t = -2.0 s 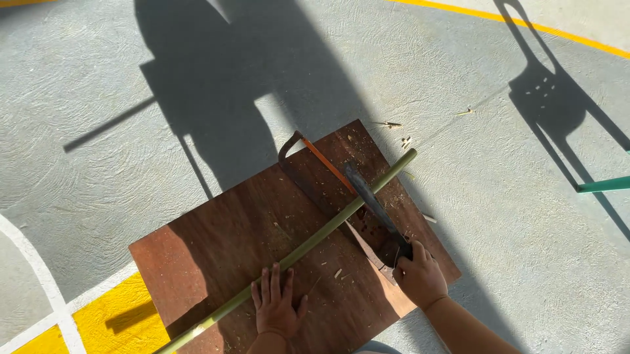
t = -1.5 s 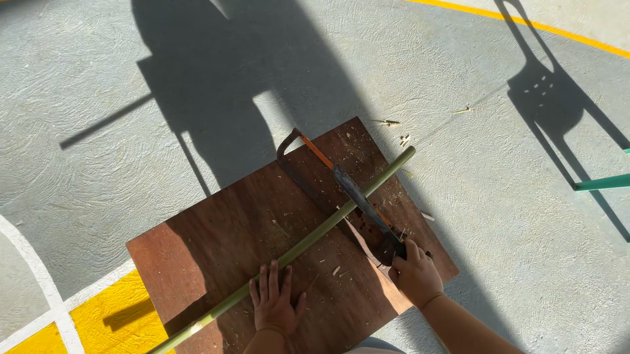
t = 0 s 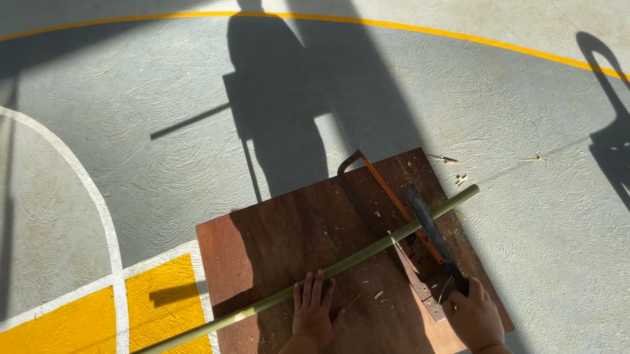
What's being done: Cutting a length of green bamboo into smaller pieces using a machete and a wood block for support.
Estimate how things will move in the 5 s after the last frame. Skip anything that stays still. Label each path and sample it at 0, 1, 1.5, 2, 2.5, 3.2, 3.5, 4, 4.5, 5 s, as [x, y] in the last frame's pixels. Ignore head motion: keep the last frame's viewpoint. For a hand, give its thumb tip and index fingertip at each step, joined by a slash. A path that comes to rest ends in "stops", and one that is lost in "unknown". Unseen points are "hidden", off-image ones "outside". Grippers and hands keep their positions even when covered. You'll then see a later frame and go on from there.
machete: [439, 242] [425, 262] [417, 274] [404, 272] [411, 272] [434, 251] [413, 270] [424, 262] [437, 258] [447, 246]
right hand: [446, 304]/[450, 300] [447, 310]/[446, 304] [442, 319]/[441, 312] [425, 319]/[430, 317] [429, 328]/[433, 325] [443, 310]/[447, 310] [440, 325]/[444, 326] [446, 323]/[452, 325] [462, 320]/[467, 320] [461, 312]/[466, 314]

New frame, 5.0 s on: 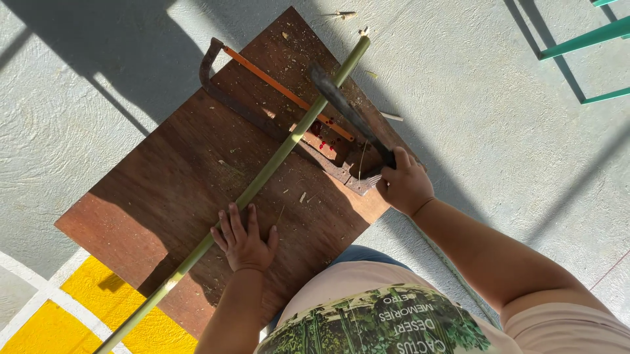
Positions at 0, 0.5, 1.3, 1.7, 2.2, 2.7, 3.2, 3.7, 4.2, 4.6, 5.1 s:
machete: [358, 120] [359, 117] [331, 158] [346, 133] [368, 111] [378, 103] [349, 124] [336, 137] [330, 150] [335, 141] [331, 142]
right hand: [383, 178]/[387, 178] [382, 175]/[386, 173] [372, 198]/[378, 195] [373, 184]/[377, 185] [385, 171]/[389, 170] [387, 165]/[390, 163] [373, 184]/[378, 183] [373, 190]/[379, 190] [371, 194]/[378, 192] [372, 193]/[376, 192] [364, 197]/[368, 193]

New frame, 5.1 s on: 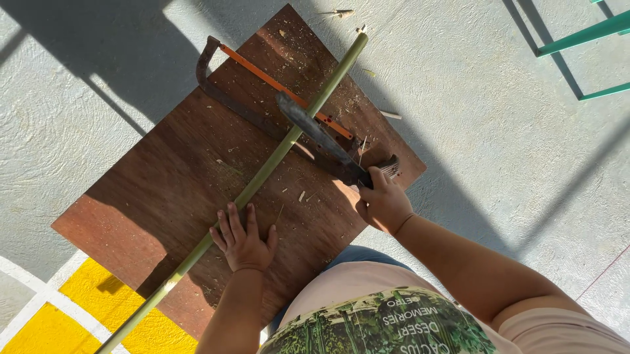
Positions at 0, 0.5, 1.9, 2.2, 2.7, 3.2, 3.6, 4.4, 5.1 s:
machete: [328, 143] [325, 139] [323, 143] [323, 141] [319, 141] [318, 142] [317, 143] [312, 147] [302, 154]
green bamboo pole: [243, 197] [243, 197] [250, 189] [251, 187] [255, 178] [254, 179] [254, 180] [252, 183] [248, 187]
right hand: [361, 198]/[364, 194] [352, 196]/[354, 195] [353, 187]/[335, 183] [351, 188]/[338, 185] [334, 188]/[331, 190] [329, 199]/[330, 196] [330, 199]/[331, 197] [326, 208]/[327, 205] [321, 211]/[324, 208]

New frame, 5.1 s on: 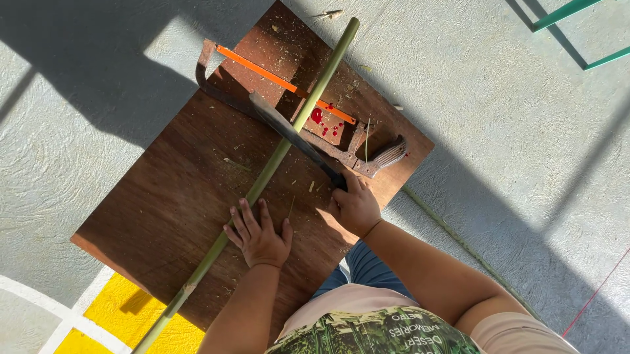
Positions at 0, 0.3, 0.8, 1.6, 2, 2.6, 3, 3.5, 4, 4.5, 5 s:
machete: [305, 148] [305, 148] [307, 151] [320, 139] [309, 142] stops
green bamboo pole: [257, 188] [257, 189] [261, 183] [260, 183] [260, 183] [261, 180] [262, 178] [263, 174] [264, 176] [261, 169] [260, 164]
left hand: [285, 221]/[260, 201] [285, 221]/[260, 201] [285, 219]/[261, 200] [285, 220]/[260, 200] [285, 220]/[260, 200] [285, 221]/[259, 201] [285, 221]/[259, 201] [283, 219]/[259, 199] [284, 223]/[259, 203] [281, 215]/[257, 195] [278, 207]/[257, 188]
right hand: [331, 203]/[334, 199] [331, 201]/[335, 199] [330, 201]/[332, 198] [336, 194]/[338, 192] [332, 197]/[335, 194] [333, 195]/[336, 193] [339, 187]/[343, 188] [438, 159]/[432, 160] [425, 159]/[419, 151] [426, 106]/[420, 99] [414, 86]/[408, 79]

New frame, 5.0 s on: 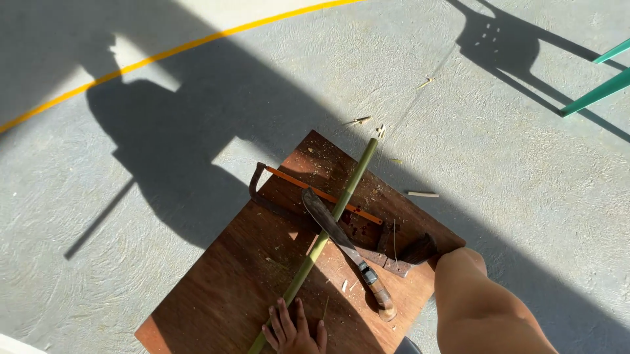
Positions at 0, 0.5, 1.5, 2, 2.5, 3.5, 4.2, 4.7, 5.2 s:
machete: [348, 249] [348, 249] [331, 245] [332, 250] [330, 251] [332, 249] [328, 247] stops
green bamboo pole: [300, 275] [297, 279] [293, 270] [292, 278] [291, 279] [291, 279] [289, 280] [290, 284] [288, 286]
left hand: [318, 321]/[297, 301] [314, 327]/[292, 306] [311, 328]/[287, 307] [311, 332]/[285, 310] stops
right hand: [442, 192]/[435, 186] [456, 176]/[447, 171] [378, 274]/[384, 275] [358, 303]/[359, 299] [349, 301]/[350, 298] [379, 270]/[369, 268] [347, 277]/[350, 274] [344, 280]/[348, 278] [334, 283]/[336, 278]

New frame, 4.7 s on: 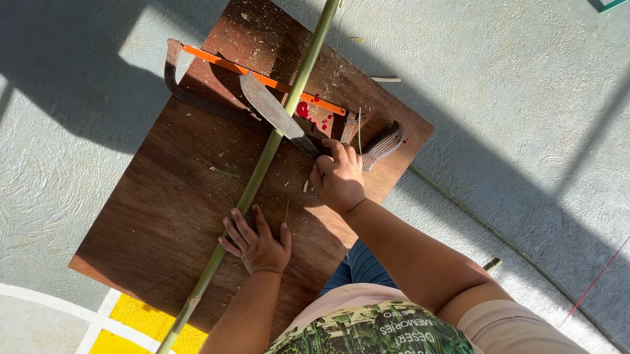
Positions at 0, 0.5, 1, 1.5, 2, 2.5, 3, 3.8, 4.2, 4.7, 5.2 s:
machete: [295, 134] [292, 135] [311, 114] [303, 103] [316, 83] [318, 79] [343, 71] [346, 90] [351, 68] [368, 52] [360, 61]
right hand: [316, 169]/[320, 168] [305, 174]/[307, 169] [325, 156]/[326, 155] [336, 149]/[343, 143] [350, 129]/[354, 117] [351, 128]/[353, 114] [356, 120]/[363, 107] [372, 117]/[367, 102] [366, 101]/[365, 82] [386, 84]/[384, 69] [378, 84]/[373, 74]

